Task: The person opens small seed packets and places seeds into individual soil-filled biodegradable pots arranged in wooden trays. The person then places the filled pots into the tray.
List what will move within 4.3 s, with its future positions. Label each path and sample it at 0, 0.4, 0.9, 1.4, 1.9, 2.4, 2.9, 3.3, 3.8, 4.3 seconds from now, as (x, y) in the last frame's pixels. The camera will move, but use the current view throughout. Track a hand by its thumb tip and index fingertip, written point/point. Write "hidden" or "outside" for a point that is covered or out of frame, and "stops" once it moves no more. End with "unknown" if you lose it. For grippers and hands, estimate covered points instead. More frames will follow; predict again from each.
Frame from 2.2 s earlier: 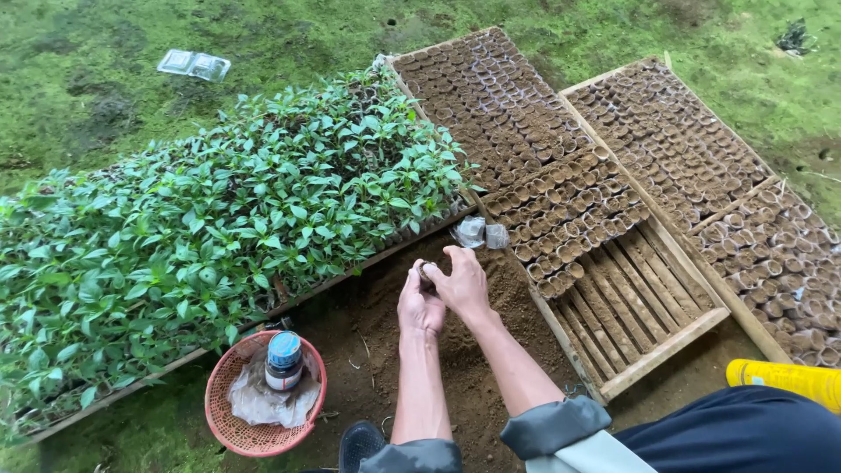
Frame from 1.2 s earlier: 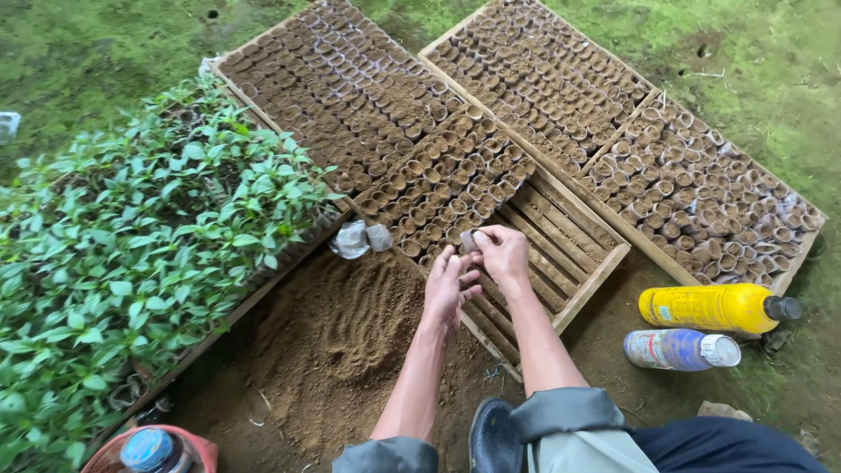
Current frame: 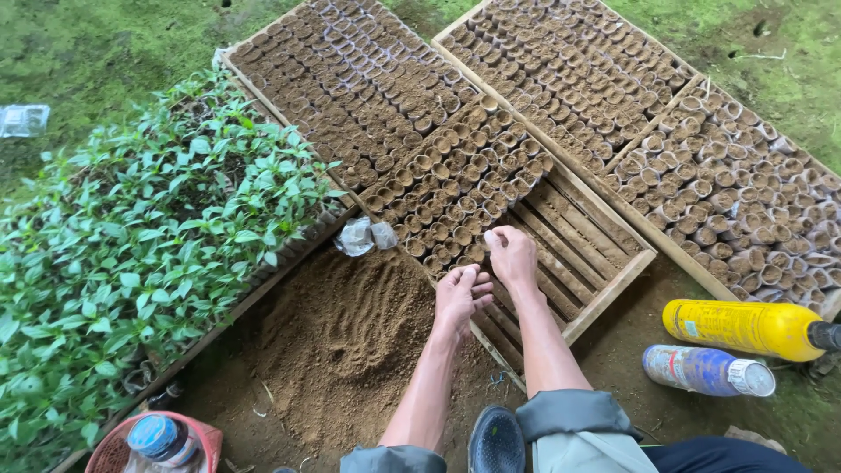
small clear plastic seedling bag: (384, 235) (384, 235) (384, 235) (394, 245) (351, 274) (339, 302) (329, 311) (317, 315) (338, 317) (333, 311)
left hand: (471, 268)/(477, 266) (391, 277)/(397, 275) (337, 306)/(344, 301) (329, 313)/(337, 307) (326, 314)/(333, 309) (327, 306)/(328, 303) (325, 316)/(330, 316) (329, 318)/(332, 319) (330, 322)/(339, 325) (317, 314)/(327, 318)
right hand: (488, 236)/(490, 236) (415, 245)/(417, 241) (401, 243)/(404, 240) (393, 256)/(405, 266) (358, 279)/(357, 285) (344, 302)/(342, 313) (352, 300)/(353, 308) (307, 327)/(313, 322) (351, 311)/(350, 304) (341, 311)/(342, 313)

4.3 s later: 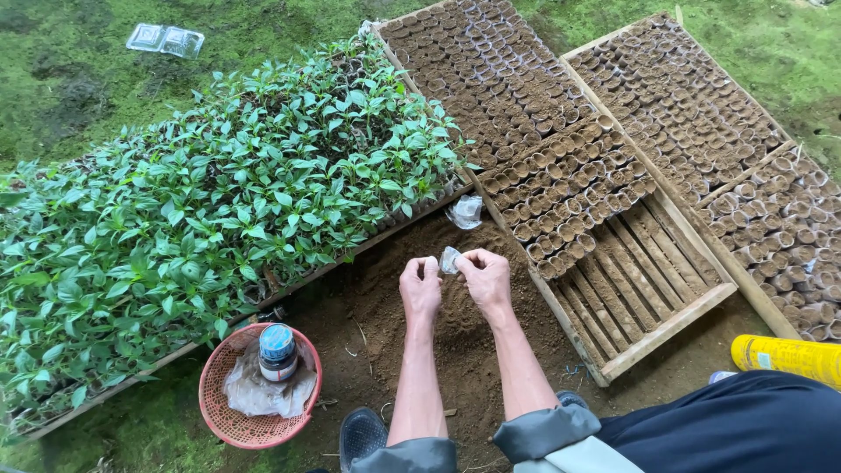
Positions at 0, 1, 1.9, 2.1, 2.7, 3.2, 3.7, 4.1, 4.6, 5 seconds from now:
small clear plastic seedling bag: (449, 260) (455, 263) (449, 262) (437, 256) (424, 255) (415, 251) (428, 257) (429, 259) stops
left hand: (433, 261)/(439, 267) (443, 269)/(443, 268) (441, 267)/(444, 266) (433, 265)/(436, 264) (420, 262)/(421, 262) (408, 255)/(413, 250) (422, 261)/(426, 260) (427, 263)/(430, 263) stops
right hand: (458, 262)/(456, 265) (467, 265)/(465, 263) (462, 261)/(461, 255) (486, 270)/(515, 256) (434, 271)/(454, 251) (440, 281)/(442, 271) (438, 253)/(432, 247) (440, 257)/(434, 251) (444, 260)/(435, 253) (451, 262)/(446, 257)

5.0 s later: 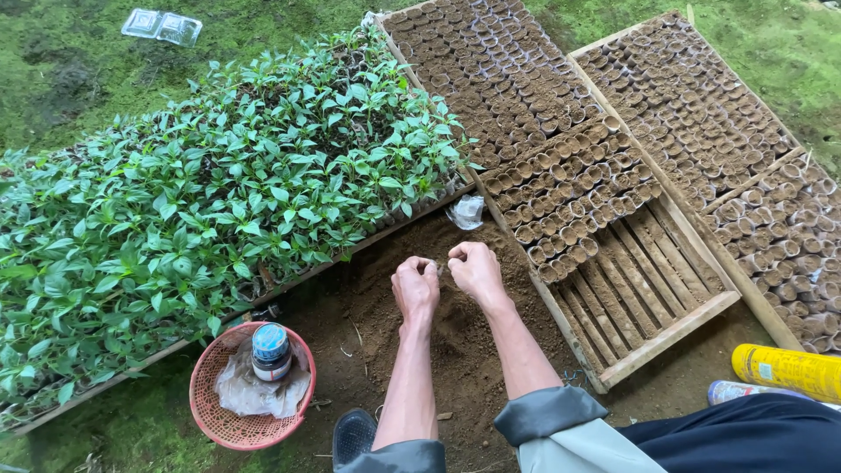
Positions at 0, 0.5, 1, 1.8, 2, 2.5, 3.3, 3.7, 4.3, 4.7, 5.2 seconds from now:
left hand: (432, 269)/(436, 267) (429, 267)/(431, 265) (420, 263)/(427, 266) (402, 266)/(406, 259) (401, 268)/(403, 260) (410, 271)/(412, 260) (403, 269)/(406, 261) stops
right hand: (452, 265)/(448, 259) (439, 268)/(441, 254) (434, 269)/(431, 254) (442, 303)/(445, 297) (428, 273)/(437, 277) (414, 269)/(428, 276) (423, 266)/(417, 258) (425, 266)/(416, 258) (425, 269)/(415, 260) (427, 285)/(417, 279) (424, 283)/(421, 280)

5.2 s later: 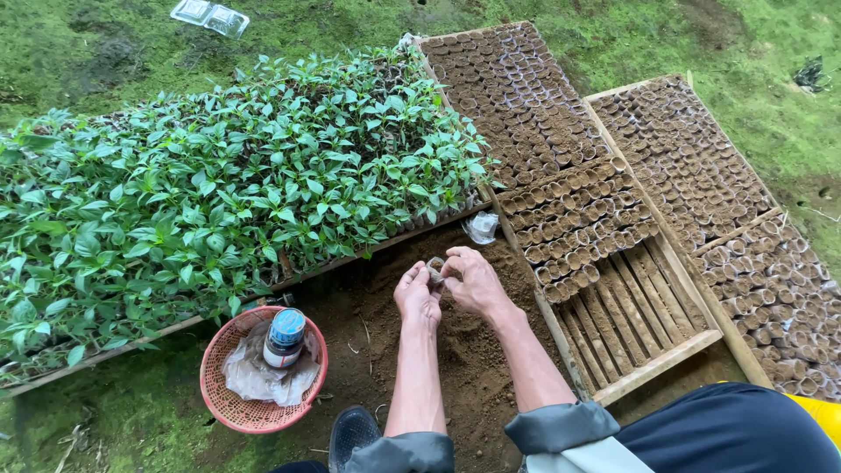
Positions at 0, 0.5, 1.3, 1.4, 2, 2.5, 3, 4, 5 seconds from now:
small clear plastic seedling bag: (435, 273) (423, 272) (420, 270) (421, 269) (424, 268) (423, 269) (417, 270) (425, 266) (430, 263)
left hand: (421, 267)/(418, 263) (409, 271)/(413, 266) (403, 265)/(406, 259) (404, 263)/(407, 257) (406, 262)/(410, 256) (407, 263)/(414, 259) (401, 266)/(410, 262) (407, 258)/(412, 252) (417, 258)/(424, 251)
right hand: (447, 282)/(445, 279) (442, 280)/(455, 259) (448, 265)/(446, 259) (443, 260)/(440, 252) (437, 261)/(430, 253) (430, 259)/(435, 252) (449, 270)/(457, 263) (434, 259)/(428, 252) (434, 256)/(447, 245)

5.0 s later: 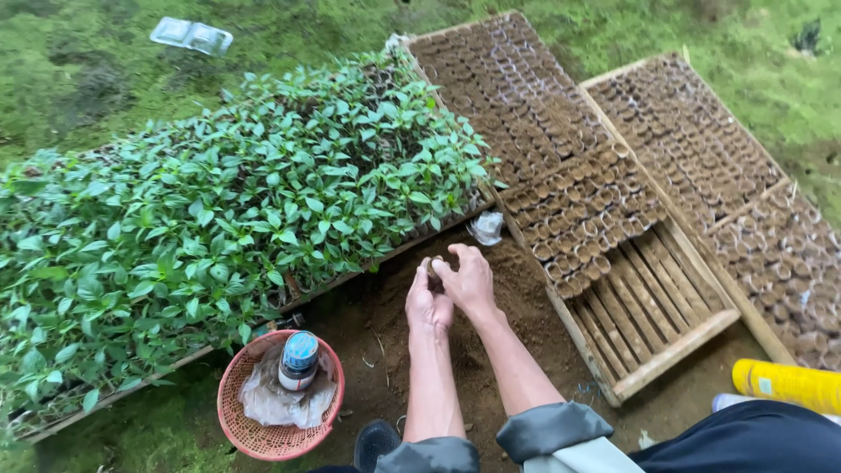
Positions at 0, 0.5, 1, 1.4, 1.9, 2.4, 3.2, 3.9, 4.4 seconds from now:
small clear plastic seedling bag: (434, 271) (493, 269) (619, 249) (626, 254) hidden hidden hidden hidden hidden
small clear plastic seedling bag: hidden hidden hidden hidden hidden hidden (506, 237) (502, 258) (508, 257)
left hand: (420, 266)/(426, 258) (481, 258)/(485, 251) (598, 267)/(589, 260) (627, 276)/(627, 272) (596, 272)/(598, 273) (456, 279)/(457, 276) (464, 267)/(466, 265) (489, 259)/(481, 252) (509, 269)/(494, 246)
right hand: (437, 265)/(449, 252) (494, 265)/(494, 262) (628, 246)/(623, 243) (629, 253)/(626, 248) (632, 245)/(633, 244) (517, 255)/(514, 252) (508, 242)/(504, 239) (510, 260)/(510, 261) (519, 244)/(517, 265)

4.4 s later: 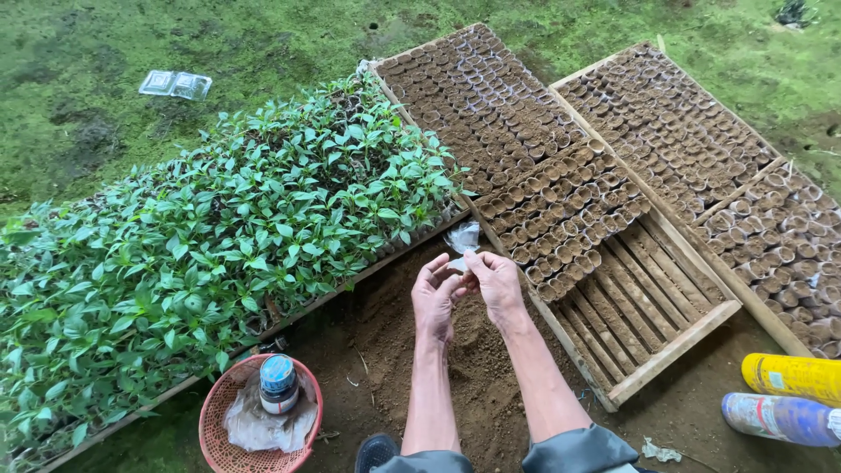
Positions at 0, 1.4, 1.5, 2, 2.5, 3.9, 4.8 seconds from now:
small clear plastic seedling bag: (457, 264) (461, 267) (461, 266) (455, 269) (453, 279) (397, 296) (415, 290)
left hand: (460, 276)/(447, 255) (463, 281)/(460, 273) (467, 285)/(461, 267) (448, 276)/(450, 275) (436, 283)/(438, 278) (380, 288)/(386, 287) (400, 285)/(403, 287)
right hand: (465, 250)/(465, 271) (465, 271)/(467, 270) (462, 270)/(463, 272) (465, 274)/(464, 278) (461, 284)/(459, 283) (438, 311)/(440, 304) (422, 273)/(419, 270)

